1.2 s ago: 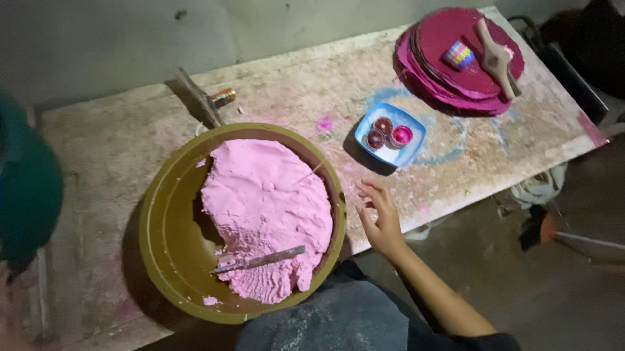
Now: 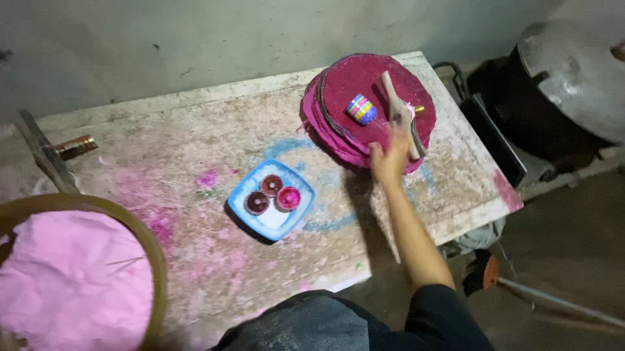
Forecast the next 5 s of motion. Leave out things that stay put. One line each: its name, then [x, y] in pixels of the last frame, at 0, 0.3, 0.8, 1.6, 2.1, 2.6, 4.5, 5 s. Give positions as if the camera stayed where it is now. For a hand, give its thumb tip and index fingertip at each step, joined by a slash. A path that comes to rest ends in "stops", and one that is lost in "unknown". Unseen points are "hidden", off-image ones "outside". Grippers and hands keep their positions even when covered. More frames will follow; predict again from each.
wooden dough press with brass cylinder: [401, 114] [396, 110] [289, 193] [215, 211] outside outside [238, 282] [231, 289]
stack of small multicolored cups: [361, 109] [361, 109] [361, 109] [361, 109] [361, 109] [361, 109] [361, 109] [333, 105]
left hand: [199, 337]/[197, 322] [244, 306]/[244, 292] [307, 182]/[287, 157] [236, 211]/[222, 198] [22, 314]/outside outside [252, 311]/[241, 296] [242, 326]/[232, 319]
right hand: [368, 148]/[384, 129] [402, 138]/[416, 130] [328, 230]/[321, 202] [246, 213]/[233, 195] [139, 235]/[88, 228] [110, 342]/[92, 312] [367, 135]/[377, 125] [326, 120]/[327, 101]

